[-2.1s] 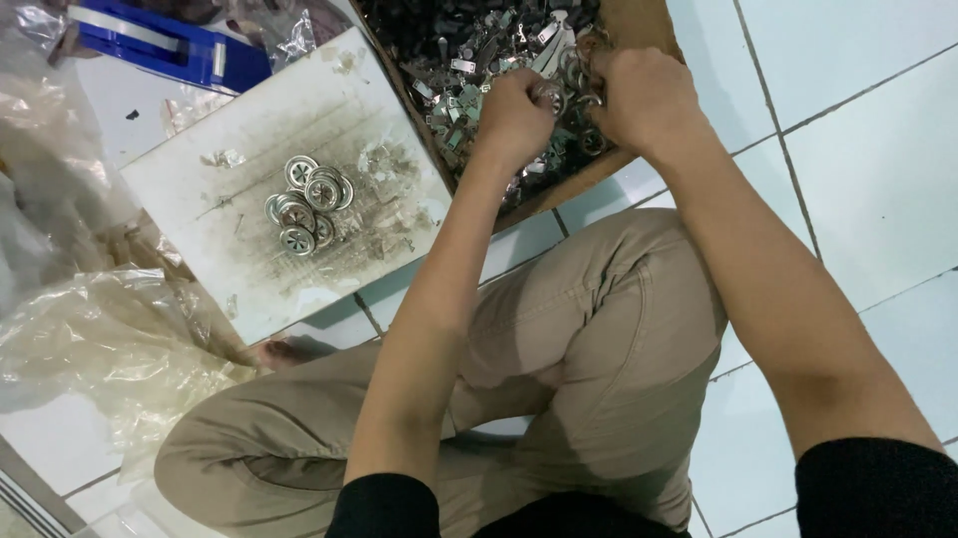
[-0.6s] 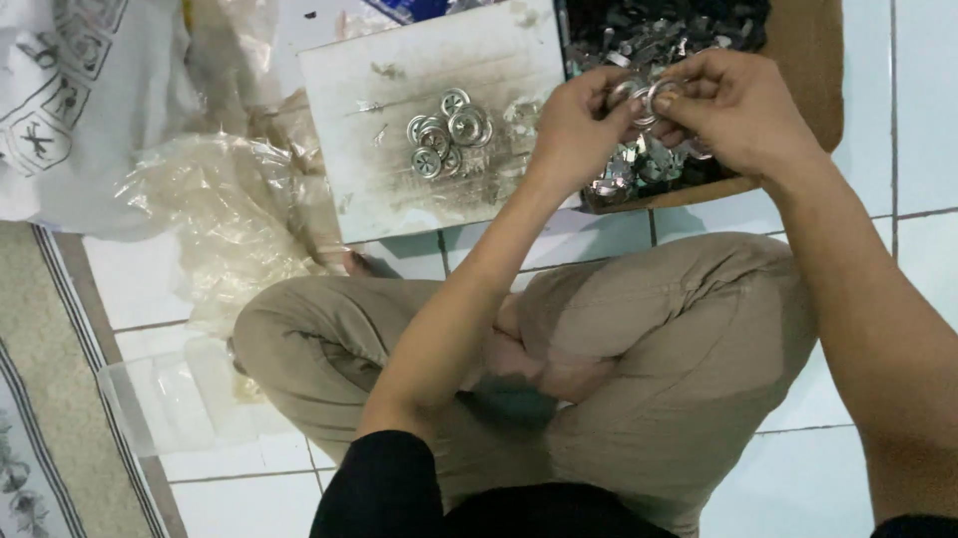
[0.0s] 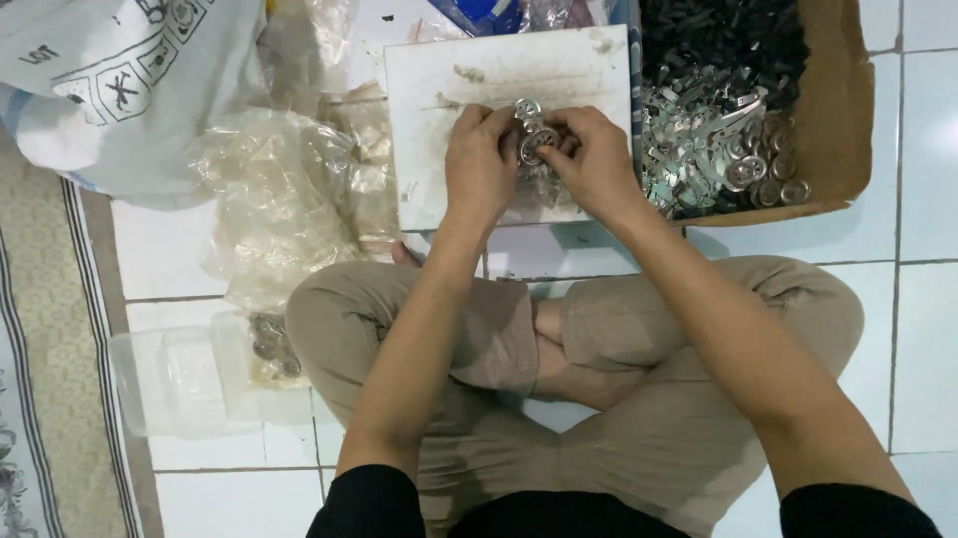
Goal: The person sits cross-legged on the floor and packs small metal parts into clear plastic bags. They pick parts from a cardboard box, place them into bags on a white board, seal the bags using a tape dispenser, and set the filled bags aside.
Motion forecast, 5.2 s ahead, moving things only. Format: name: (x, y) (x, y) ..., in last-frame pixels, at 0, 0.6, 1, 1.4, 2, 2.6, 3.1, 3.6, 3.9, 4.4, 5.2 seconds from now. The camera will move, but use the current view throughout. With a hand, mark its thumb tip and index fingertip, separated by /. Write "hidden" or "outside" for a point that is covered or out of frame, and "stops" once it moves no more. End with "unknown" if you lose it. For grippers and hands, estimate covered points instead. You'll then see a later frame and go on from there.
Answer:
clear plastic bag: hidden hidden hidden hidden hidden hidden hidden hidden hidden (337, 203) (260, 200)
pile of round metal discs: (534, 149) (534, 149) (534, 149) (534, 149) (534, 149) (534, 149) (539, 140) (535, 131) (536, 137) (529, 126) (529, 126)
handful of round metal discs: hidden hidden hidden (776, 139) (804, 158) (545, 120) hidden hidden hidden hidden hidden
left hand: (511, 134)/(515, 117) (517, 135)/(492, 91) (711, 178)/(711, 180) (727, 172)/(736, 183) (761, 159)/(786, 142) (504, 114)/(501, 126) (514, 119)/(493, 77) (536, 134)/(526, 85) (533, 133)/(520, 87) (347, 125)/(342, 135) (207, 218)/(202, 214)
right hand: (543, 146)/(545, 119) (613, 161)/(625, 102) (803, 183)/(828, 178) (802, 174)/(789, 177) (825, 159)/(831, 171) (568, 125)/(569, 122) (549, 120)/(553, 80) (537, 178)/(540, 104) (532, 180)/(534, 111) (519, 188)/(535, 115) (506, 192)/(536, 111)

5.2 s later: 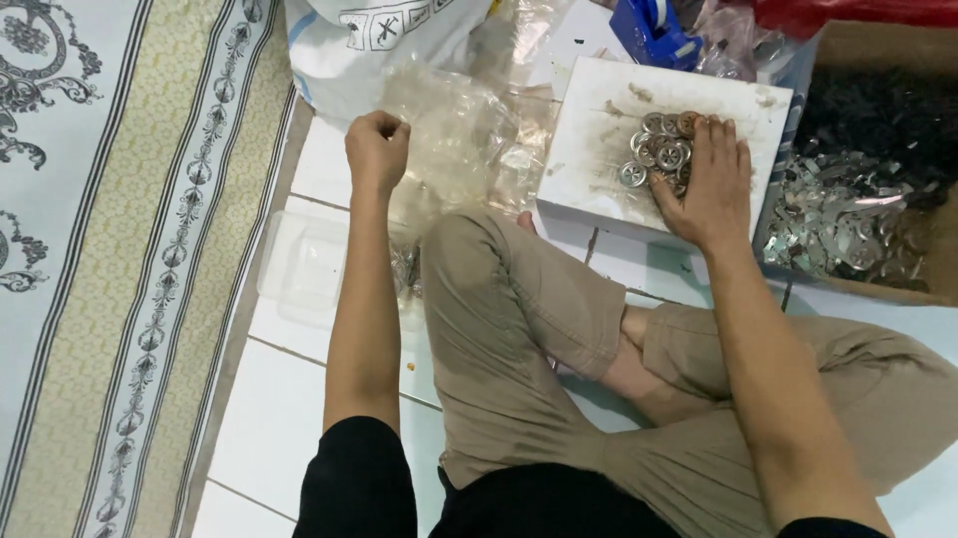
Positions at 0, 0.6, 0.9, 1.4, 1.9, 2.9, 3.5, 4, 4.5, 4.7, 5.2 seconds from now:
clear plastic bag: (446, 131) (614, 132) (624, 146) (637, 137) (632, 146) (637, 167) (636, 129) (629, 138) (608, 98) (608, 108) (602, 102)
left hand: (406, 130)/(403, 127) (578, 120)/(576, 128) (582, 137)/(579, 141) (638, 209)/(638, 176) (623, 208)/(628, 201) (619, 183)/(617, 188) (617, 193)/(615, 182) (600, 186)/(610, 188) (614, 150)/(619, 152) (615, 158)/(624, 155) (611, 147)/(620, 142)
right hand: (649, 179)/(700, 121) (670, 196)/(669, 190) (681, 202)/(716, 163) (650, 205)/(647, 195) (649, 222)/(656, 216) (654, 194)/(649, 166) (676, 193)/(690, 159) (657, 195)/(662, 173) (675, 190)/(701, 143) (648, 176)/(684, 144) (701, 167)/(695, 152)

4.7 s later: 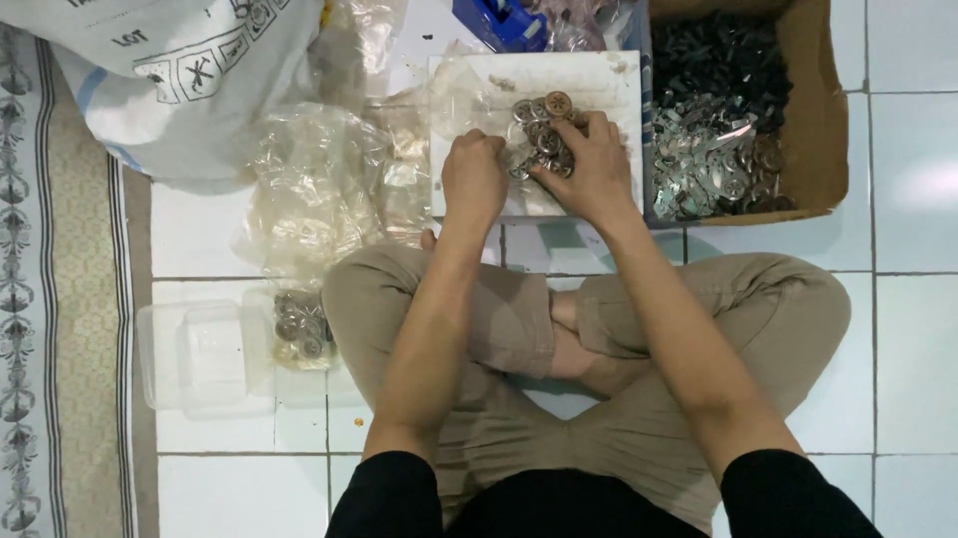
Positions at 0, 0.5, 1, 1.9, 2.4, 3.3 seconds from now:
clear plastic bag: (470, 108) (461, 105) (459, 127) (444, 102) (447, 85) (465, 93)
pile of round metal discs: (545, 134) (541, 138) (535, 130) (530, 120) (537, 137) (529, 143)
left hand: (493, 157)/(501, 151) (485, 149)/(492, 141) (513, 148)/(512, 128) (496, 125)/(504, 118) (490, 122)/(498, 118) (487, 133)/(492, 132)
right hand: (530, 169)/(553, 128) (576, 145)/(567, 132) (542, 127)/(549, 116) (516, 147)/(512, 155) (550, 123)/(559, 104) (543, 137)/(538, 98)

